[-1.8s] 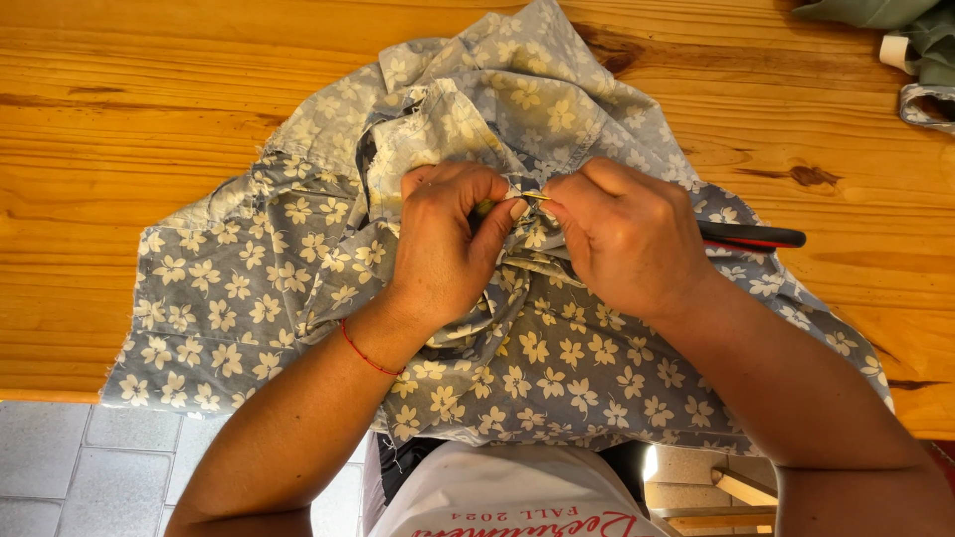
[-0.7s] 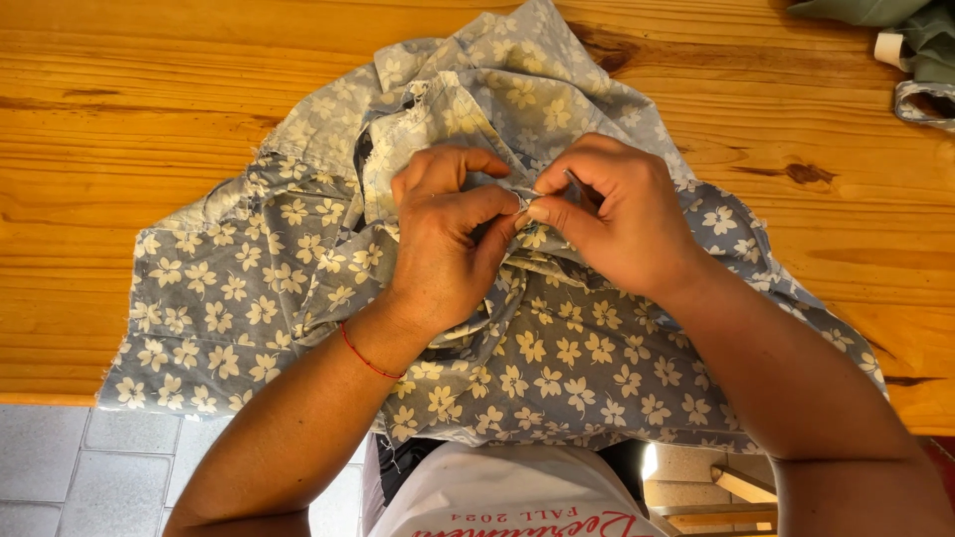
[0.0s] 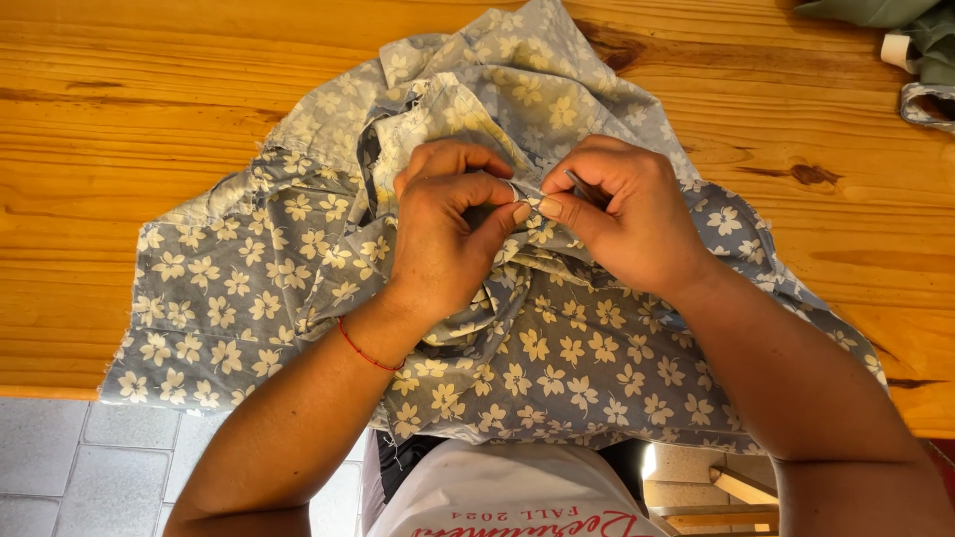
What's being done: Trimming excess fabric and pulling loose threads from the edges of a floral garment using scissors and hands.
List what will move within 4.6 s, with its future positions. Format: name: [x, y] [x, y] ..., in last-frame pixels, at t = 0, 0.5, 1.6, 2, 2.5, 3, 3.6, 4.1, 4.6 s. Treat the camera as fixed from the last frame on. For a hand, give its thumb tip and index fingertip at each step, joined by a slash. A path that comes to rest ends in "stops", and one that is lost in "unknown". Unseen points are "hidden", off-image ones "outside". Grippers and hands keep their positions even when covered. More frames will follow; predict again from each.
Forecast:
scissors with black and red handles: [586, 189] [587, 180] [721, 244] [718, 243] [715, 226] [596, 180] [592, 186] [590, 193] [590, 183]
left hand: [531, 208]/[517, 212] [530, 205]/[514, 220] [514, 209]/[506, 220] [516, 209]/[510, 220] [516, 209]/[513, 218] [530, 214]/[520, 218] [542, 220]/[518, 217] [536, 213]/[508, 211] [538, 209]/[504, 229]
right hand: [541, 197]/[545, 199] [555, 183]/[551, 163] [552, 204]/[563, 215] [549, 208]/[562, 214] [555, 188]/[554, 167] [552, 190]/[556, 192] [546, 194]/[555, 197] [544, 203]/[552, 208] [555, 189]/[557, 196]

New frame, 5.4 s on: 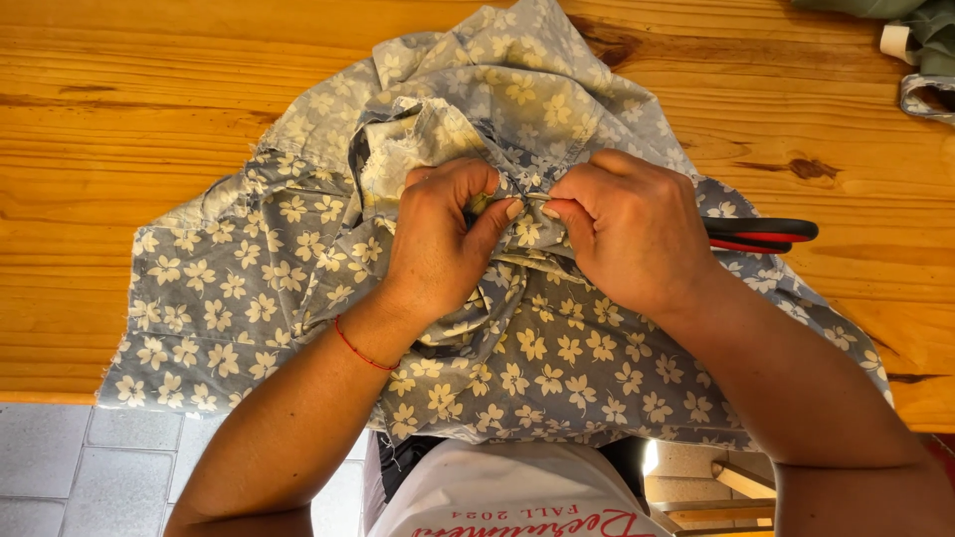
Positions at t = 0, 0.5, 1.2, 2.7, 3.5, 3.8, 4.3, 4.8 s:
scissors with black and red handles: [719, 233] [717, 236] [599, 190] [732, 215] [714, 229] [713, 220] [714, 220] [597, 172]
left hand: [518, 196]/[477, 217] [519, 200]/[484, 217] [530, 216]/[511, 218] [517, 204]/[495, 216] [515, 204]/[493, 214] [515, 204]/[492, 216] [522, 207]/[503, 214] [527, 225]/[515, 225]
right hand: [552, 197]/[561, 206] [546, 202]/[559, 206] [538, 206]/[536, 166] [577, 187]/[552, 171] [550, 200]/[561, 204] [552, 197]/[551, 194] [548, 189]/[548, 161] [562, 169]/[561, 176]

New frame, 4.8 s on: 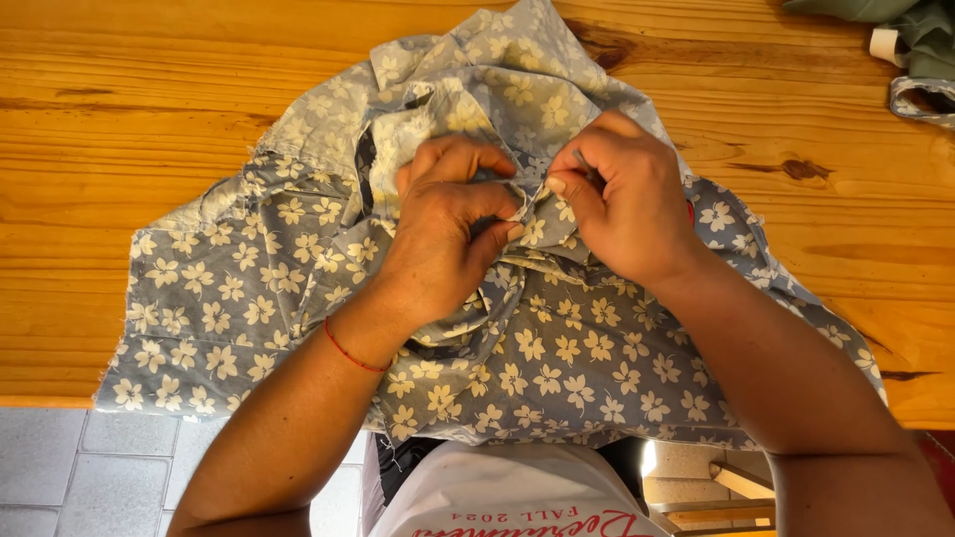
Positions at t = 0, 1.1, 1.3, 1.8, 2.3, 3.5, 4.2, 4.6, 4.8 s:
scissors with black and red handles: [592, 173] [580, 189] [576, 194] [579, 185] [578, 184] [721, 240] stops
small yellow-green seam ripper: hidden hidden hidden [485, 216] hidden [473, 208] stops
left hand: [524, 226]/[511, 226] [532, 211]/[507, 209] [521, 211]/[513, 217] [524, 214]/[515, 223] [529, 222]/[522, 233] [509, 207]/[498, 220] stops
right hand: [558, 170]/[557, 177] [538, 195]/[535, 193] [529, 207]/[537, 200] [547, 192]/[547, 188] [550, 191]/[549, 182] [555, 207]/[564, 216] [546, 214]/[574, 216] [541, 218]/[550, 187] [544, 207]/[559, 200]

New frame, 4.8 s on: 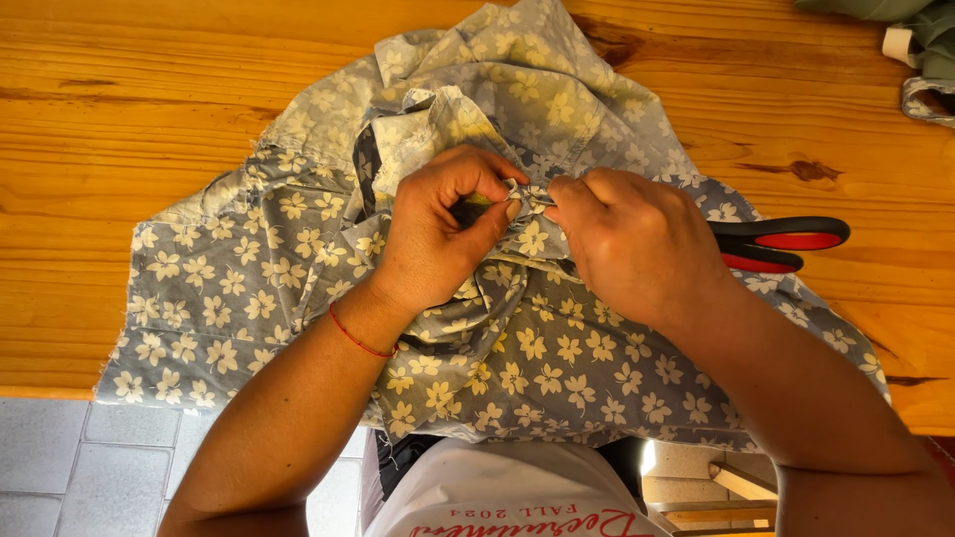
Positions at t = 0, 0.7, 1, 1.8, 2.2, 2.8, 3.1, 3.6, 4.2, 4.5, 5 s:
scissors with black and red handles: [725, 240] [721, 239] [721, 241] [720, 233] [601, 187] [590, 187] [719, 236] [724, 238] [717, 243] [714, 238] [709, 238]
small yellow-green seam ripper: [476, 200] [480, 204] [481, 205] [493, 216] [493, 212] stops
left hand: [516, 198]/[501, 211] [514, 204]/[502, 219] [514, 206]/[500, 220] [529, 217]/[523, 218] [532, 210]/[517, 214] [533, 214]/[521, 222] [527, 209]/[513, 218] [521, 206]/[508, 218] [519, 206]/[506, 218] stops
right hand: [550, 205]/[565, 197] [544, 215]/[553, 197] [548, 213]/[561, 209] [541, 212]/[541, 181] [550, 194]/[554, 193] [551, 187]/[546, 192] [563, 185]/[573, 119] [558, 206]/[565, 214] [549, 214]/[563, 194] [545, 204]/[557, 193] [548, 208]/[546, 186]

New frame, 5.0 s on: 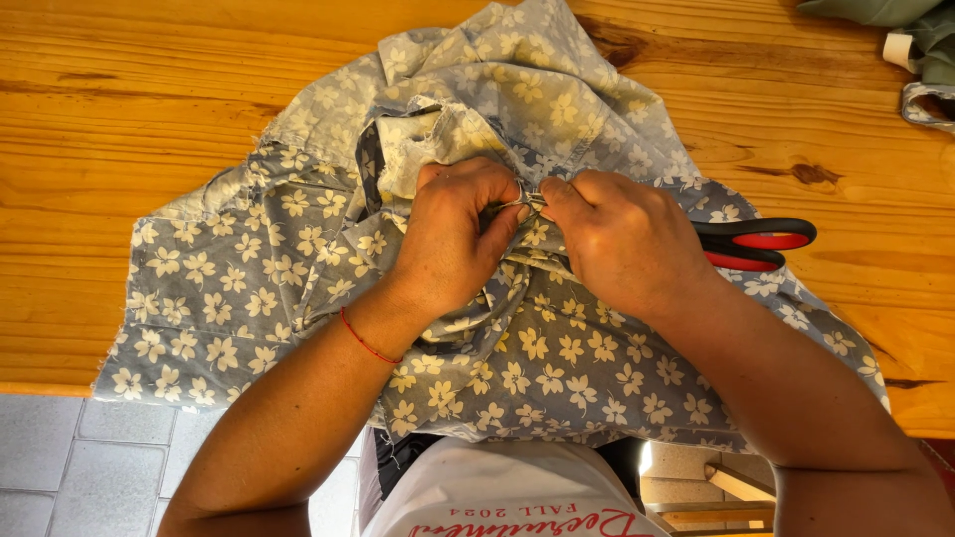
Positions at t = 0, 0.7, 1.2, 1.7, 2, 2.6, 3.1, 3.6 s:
scissors with black and red handles: [712, 239] [703, 226] [691, 220] [688, 222] [692, 221] [687, 221] [688, 221] [696, 218]
left hand: [518, 210]/[505, 222] [533, 205]/[526, 214] [544, 214]/[521, 211] [542, 222]/[522, 210] [525, 211]/[519, 212] [546, 212]/[519, 220] [541, 211]/[522, 223] [536, 201]/[515, 224]
right hand: [551, 208]/[549, 185] [551, 196]/[546, 191] [553, 199]/[545, 198] [548, 197]/[541, 201] [559, 184]/[549, 191] [551, 187]/[545, 199] [554, 180]/[549, 192] [556, 178]/[553, 154]

